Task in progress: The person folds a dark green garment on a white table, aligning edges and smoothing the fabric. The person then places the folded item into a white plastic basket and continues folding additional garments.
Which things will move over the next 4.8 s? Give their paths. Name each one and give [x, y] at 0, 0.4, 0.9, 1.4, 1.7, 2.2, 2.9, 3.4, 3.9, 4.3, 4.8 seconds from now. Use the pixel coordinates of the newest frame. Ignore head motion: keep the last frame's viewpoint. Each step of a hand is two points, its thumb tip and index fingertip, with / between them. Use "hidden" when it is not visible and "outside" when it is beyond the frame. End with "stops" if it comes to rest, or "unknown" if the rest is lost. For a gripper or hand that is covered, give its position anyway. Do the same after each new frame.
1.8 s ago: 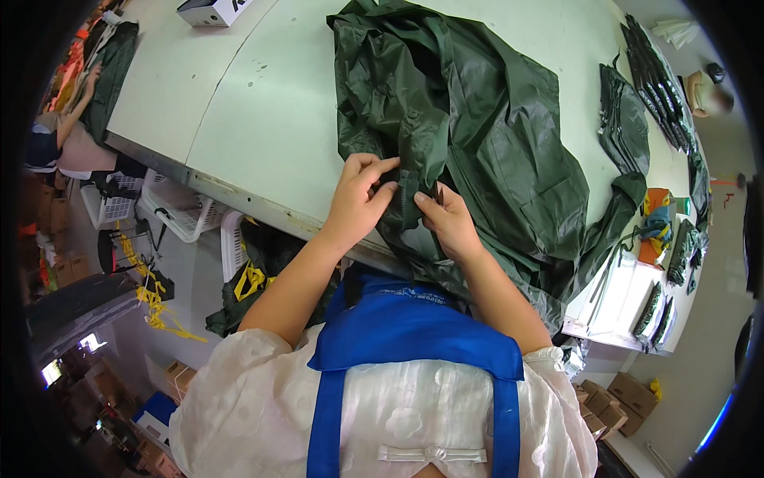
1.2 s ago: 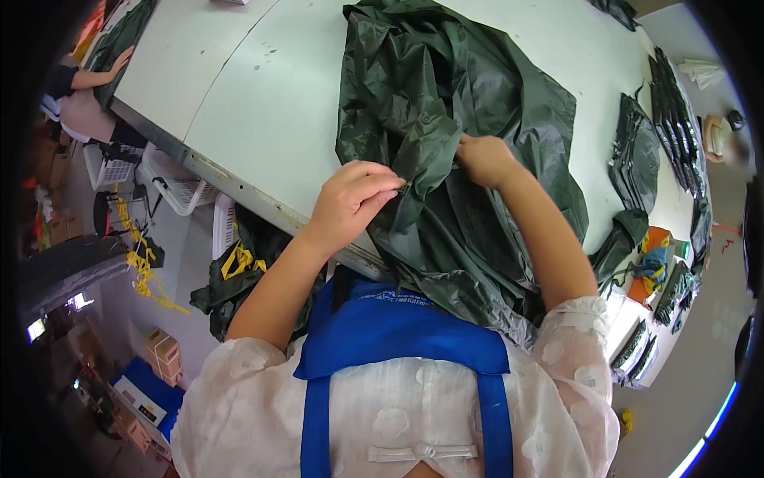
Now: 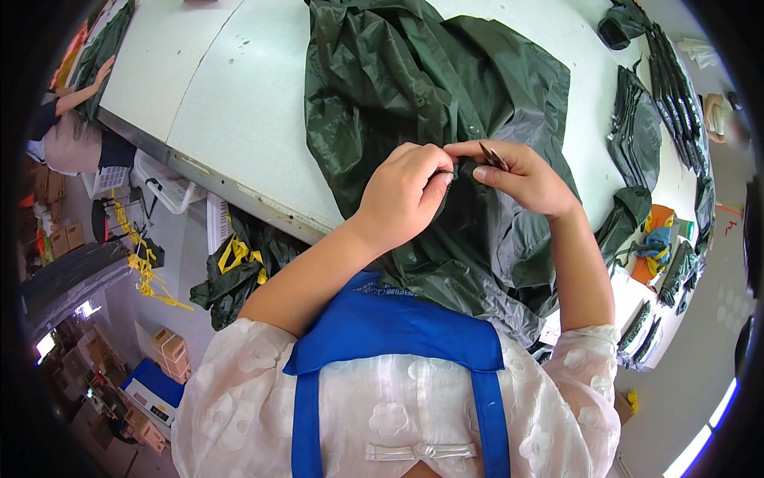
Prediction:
dark green raincoat: [444, 143] [444, 146] [447, 160] [446, 151] [447, 145] [449, 134] [436, 147] [399, 143] [409, 118] [413, 124] [387, 120]
small metal thread snips: [493, 158] [494, 167] [509, 157] [488, 175] [489, 182] [498, 174] [478, 91] hidden hidden hidden [649, 146]
left hand: [444, 175]/[443, 171] [443, 185]/[443, 179] [436, 181]/[442, 171] [446, 177]/[444, 169] [449, 181]/[448, 178] [461, 206]/[463, 199] [382, 87]/[373, 53] [257, 153]/[239, 134] [273, 110]/[276, 75] [237, 154]/[221, 120] [160, 139]/[176, 73]
right hand: [475, 177]/[454, 149] [480, 183]/[472, 167] [486, 174]/[491, 164] [475, 187]/[486, 182] [475, 194]/[491, 185] [482, 187]/[491, 187] [478, 106]/[491, 89] [471, 82]/[487, 61] [540, 58]/[537, 52] [629, 144]/[621, 144] [622, 124]/[622, 114]

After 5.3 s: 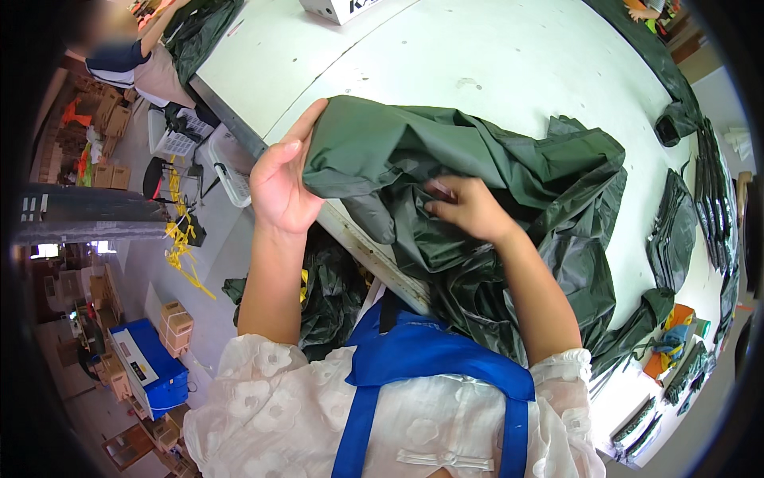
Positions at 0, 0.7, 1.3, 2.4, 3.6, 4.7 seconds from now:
dark green raincoat: [501, 203] [491, 214] [538, 268] [556, 252] [487, 208] [543, 270]
small metal thread snips: [441, 192] [593, 304] [646, 355] hidden hidden [566, 374]
left hand: [291, 146]/[329, 107] [298, 136]/[279, 109] [526, 238]/[520, 228] [423, 97]/[412, 96] [429, 168]/[459, 121] [365, 95]/[363, 66]
right hand: [434, 207]/[433, 184] [557, 406]/[547, 399] [643, 352]/[645, 352] [611, 318]/[613, 311] [472, 209]/[473, 205] [561, 373]/[563, 381]

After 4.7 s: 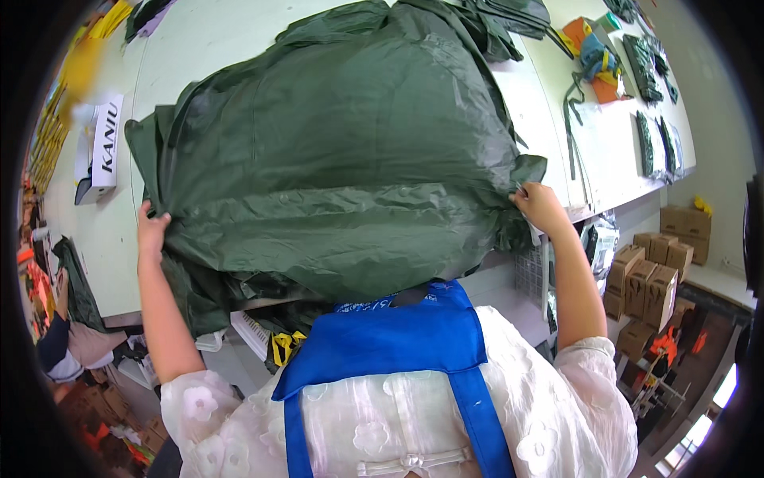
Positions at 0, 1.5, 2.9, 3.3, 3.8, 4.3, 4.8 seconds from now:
dark green raincoat: [340, 167] [359, 157] [296, 184] [256, 209] [233, 209] [237, 193] [311, 164]
small metal thread snips: [522, 190] hidden hidden hidden hidden hidden [441, 156]
left hand: [158, 215]/[139, 201] [314, 201]/[311, 193] [265, 276]/[261, 258] [274, 286]/[273, 284] [244, 210]/[243, 211] [254, 238]/[248, 240] [208, 235]/[186, 226]
right hand: [516, 195]/[528, 197] [546, 134]/[548, 127] [428, 161]/[433, 151] [292, 266]/[276, 255] [273, 237]/[263, 231] [262, 233]/[259, 227] [429, 165]/[430, 149]

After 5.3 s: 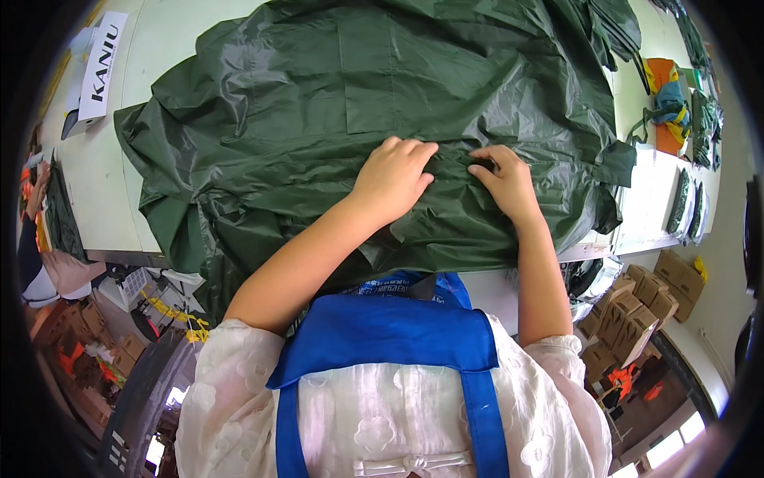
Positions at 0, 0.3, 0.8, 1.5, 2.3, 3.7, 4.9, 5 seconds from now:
dark green raincoat: [376, 131] [382, 139] [384, 138] [385, 143] [384, 143] [344, 144] [294, 164] [297, 171]
small metal thread snips: [487, 165] [491, 170] [493, 164] [510, 172] [505, 153] hidden hidden hidden
left hand: [426, 175]/[431, 150] [446, 165]/[447, 156] [443, 155]/[438, 152] [445, 177]/[450, 157] [452, 173]/[449, 167] [252, 292]/[202, 290] [200, 287]/[205, 275] [204, 283]/[206, 273]
right hand: [476, 168]/[478, 156] [476, 171]/[477, 164] [475, 171]/[475, 166] [489, 176]/[488, 166] [490, 163]/[493, 147] [590, 202]/[598, 194] [606, 206]/[597, 206] [598, 207]/[589, 207]

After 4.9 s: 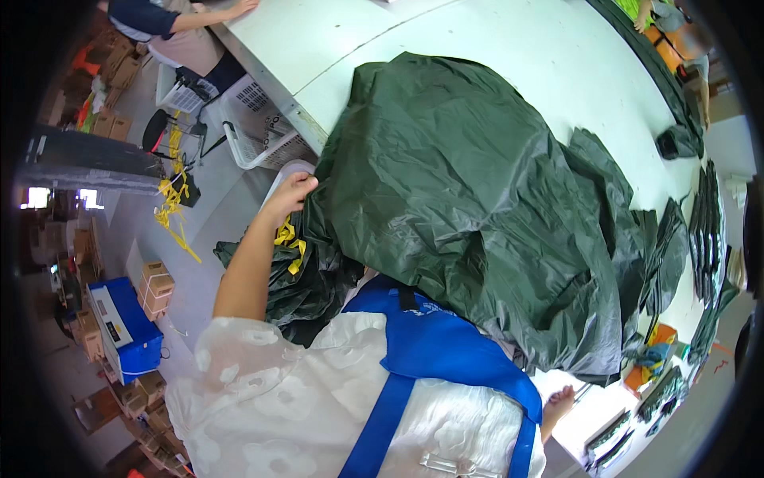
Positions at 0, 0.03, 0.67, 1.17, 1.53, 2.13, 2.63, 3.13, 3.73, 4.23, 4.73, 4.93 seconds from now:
dark green raincoat: [472, 203] [468, 209] [505, 241] [537, 233] [579, 159] [609, 141] [632, 127] [518, 166] [524, 174] [547, 170] [537, 130] [505, 154]
left hand: [317, 179]/[310, 176] [319, 181]/[313, 176] [229, 47]/[246, 43] outside outside unknown
right hand: [576, 389]/[570, 386] [572, 386]/[567, 383] [532, 361]/[529, 354] [577, 367]/[579, 358] [648, 372]/[660, 361] unknown

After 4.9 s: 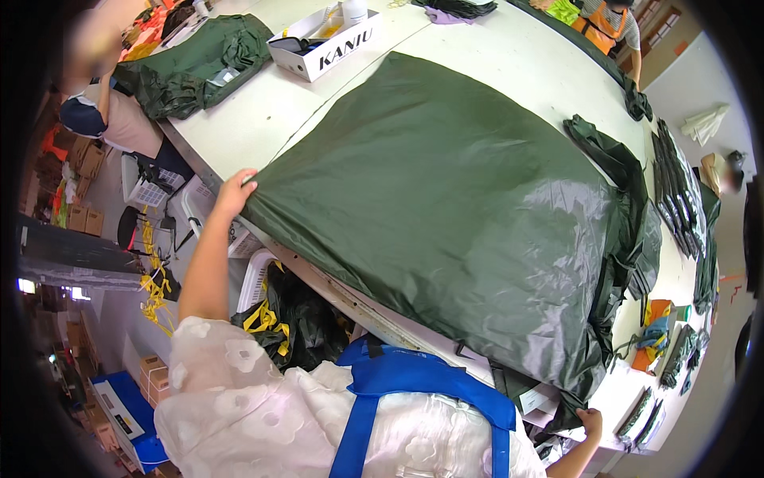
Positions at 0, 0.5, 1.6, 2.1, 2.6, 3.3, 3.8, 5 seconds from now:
dark green raincoat: [448, 209] [482, 232] [522, 272] [530, 288] [525, 262] [491, 247] [478, 238] [491, 238]
small metal thread snips: hidden hidden [598, 386] [606, 361] stops
left hand: [256, 184]/[254, 170] [326, 206]/[318, 181] [433, 246]/[440, 216] [508, 397]/[532, 375] [525, 355]/[524, 348] [481, 368]/[486, 362] [487, 245]/[486, 237] [467, 293]/[472, 281]
right hand: [580, 412]/[584, 416] [559, 417]/[563, 419] [590, 387]/[599, 387] outside/[592, 468] [593, 353]/[610, 336] [599, 331]/[607, 326] [505, 267]/[486, 261] [512, 331]/[521, 324]

